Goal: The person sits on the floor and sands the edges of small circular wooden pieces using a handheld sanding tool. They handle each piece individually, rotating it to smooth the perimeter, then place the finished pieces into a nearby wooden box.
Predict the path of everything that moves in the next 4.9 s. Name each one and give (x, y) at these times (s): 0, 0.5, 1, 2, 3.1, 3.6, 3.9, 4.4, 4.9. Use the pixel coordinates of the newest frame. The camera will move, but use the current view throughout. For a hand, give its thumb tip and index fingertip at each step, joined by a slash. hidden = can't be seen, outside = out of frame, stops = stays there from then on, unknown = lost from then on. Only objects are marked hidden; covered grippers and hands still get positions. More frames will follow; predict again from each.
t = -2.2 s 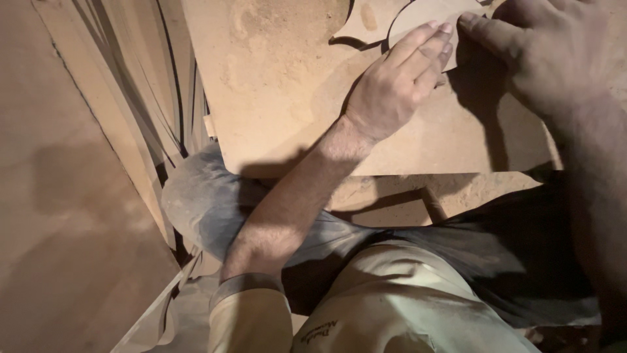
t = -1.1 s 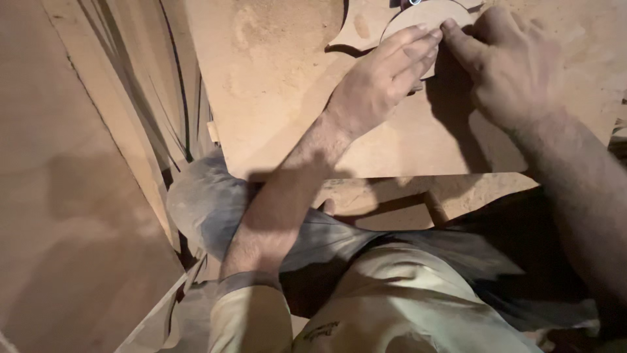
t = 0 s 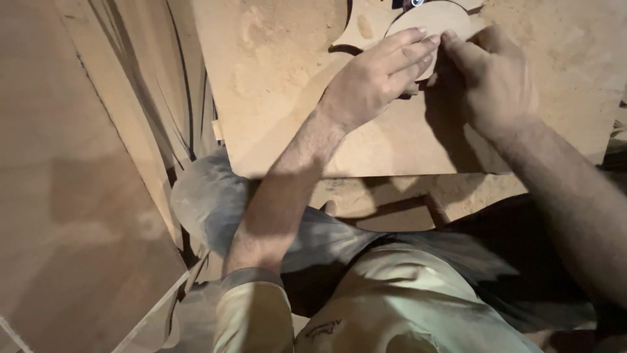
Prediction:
left hand: (410, 76)/(433, 50) (401, 77)/(418, 61) (410, 86)/(425, 58) (425, 80)/(432, 63) (427, 62)/(445, 46) (414, 67)/(439, 42) (420, 86)/(435, 47) (418, 81)/(433, 46) (405, 72)/(426, 61)
right hand: (449, 58)/(443, 35) (449, 52)/(439, 28) (467, 62)/(453, 25) (453, 70)/(451, 23) (476, 60)/(460, 20) (473, 68)/(454, 33) (473, 44)/(454, 21) (456, 62)/(448, 43) (454, 49)/(455, 34)

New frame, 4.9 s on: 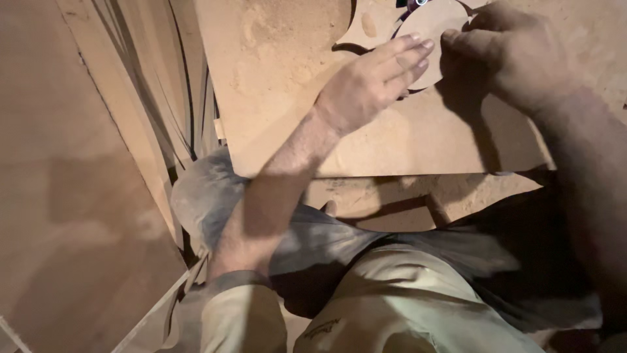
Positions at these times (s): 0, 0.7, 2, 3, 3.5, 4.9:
oval wooden disc: (431, 42) (435, 41) (436, 40) (420, 44) (413, 77) hidden
left hand: (407, 72)/(428, 61) (412, 81)/(434, 50) (430, 65)/(446, 51) (438, 95)/(433, 53) (379, 77)/(380, 38) (115, 212)/(83, 184)
right hand: (456, 50)/(457, 35) (413, 88)/(453, 32) (477, 72)/(466, 34) (462, 38)/(462, 29) (484, 81)/(474, 63) unknown

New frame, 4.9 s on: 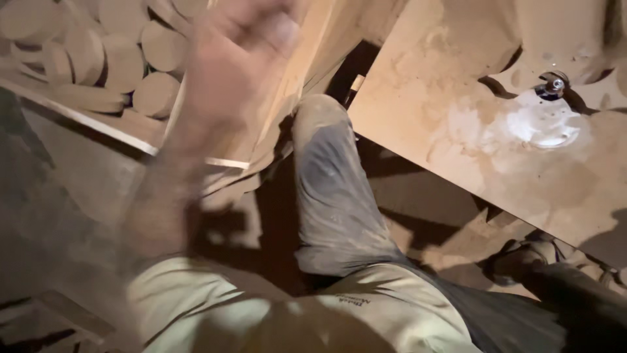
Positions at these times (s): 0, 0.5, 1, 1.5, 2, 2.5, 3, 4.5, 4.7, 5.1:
oval wooden disc: hidden hidden hidden (511, 165) (564, 165) (533, 168) (531, 149) (542, 137) stops
left hand: (318, 58)/(323, 26) (183, 5)/outside unknown

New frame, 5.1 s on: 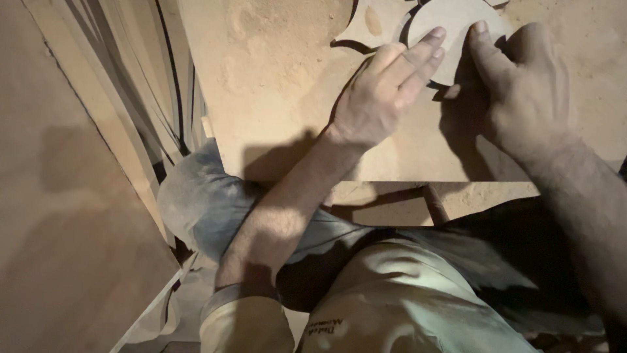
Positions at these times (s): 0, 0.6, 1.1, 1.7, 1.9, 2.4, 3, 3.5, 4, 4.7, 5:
oval wooden disc: (456, 39) (454, 36) (445, 36) (448, 34) (456, 35) (445, 36) (441, 38) (443, 37) (443, 40) (448, 43) (454, 41)
left hand: (417, 69)/(437, 49) (420, 67)/(435, 51) (418, 74)/(428, 57) (418, 67)/(428, 51) (414, 59)/(428, 39) (413, 73)/(426, 55) (416, 76)/(421, 65) (428, 88)/(426, 64) (405, 71)/(426, 61) (427, 84)/(437, 71) (427, 86)/(447, 69)
right hand: (462, 82)/(474, 26) (477, 68)/(468, 29) (493, 56)/(475, 32) (483, 44)/(490, 44) (443, 88)/(469, 48) (473, 61)/(461, 32) (470, 52)/(460, 30) (453, 73)/(479, 56) (446, 60)/(463, 70) (467, 52)/(491, 49) (485, 47)/(504, 34)

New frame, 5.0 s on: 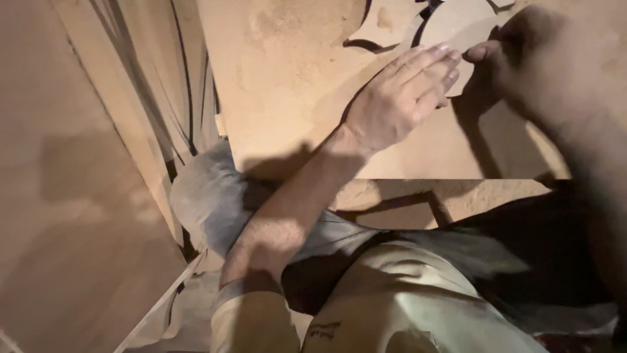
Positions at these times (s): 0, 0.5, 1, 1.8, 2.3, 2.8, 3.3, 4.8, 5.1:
oval wooden disc: (458, 44) (458, 45) (460, 43) (464, 43) (461, 44) (461, 44) (459, 42) (444, 37) (449, 38)
left hand: (433, 86)/(452, 70) (430, 87)/(449, 66) (434, 78)/(454, 66) (448, 82)/(464, 56) (444, 81)/(462, 58) (442, 76)/(460, 58) (449, 74)/(455, 59) (450, 82)/(457, 53) (429, 70)/(445, 54)
right hand: (487, 50)/(504, 38) (461, 88)/(475, 38) (462, 90)/(474, 37) (469, 99)/(474, 48) (467, 94)/(474, 51) (471, 85)/(470, 49) (470, 73)/(469, 52) (487, 62)/(466, 25) (453, 87)/(459, 47)

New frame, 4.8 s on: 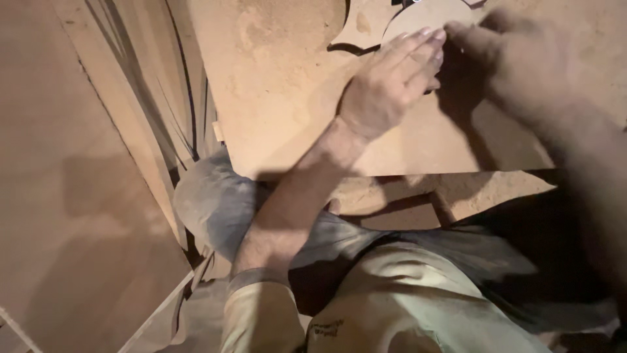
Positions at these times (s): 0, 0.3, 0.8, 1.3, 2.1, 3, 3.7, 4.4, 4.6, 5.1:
oval wooden disc: (429, 35) (434, 35) (426, 38) (424, 43) (430, 37) (436, 40) (434, 43) (437, 47) (437, 45) (443, 41)
left hand: (439, 79)/(442, 50) (417, 68)/(431, 52) (394, 68)/(406, 54) (404, 81)/(405, 59) (390, 65)/(408, 51) (397, 68)/(410, 59) (406, 73)/(418, 61) (409, 82)/(417, 69) (420, 82)/(426, 70) (407, 72)/(424, 55)
right hand: (474, 57)/(449, 22) (441, 83)/(444, 44) (450, 52)/(444, 48) (445, 53)/(441, 40) (421, 82)/(440, 51) (442, 82)/(450, 45) (446, 68)/(438, 31) (443, 78)/(447, 38) (455, 61)/(451, 37) (413, 106)/(448, 47)

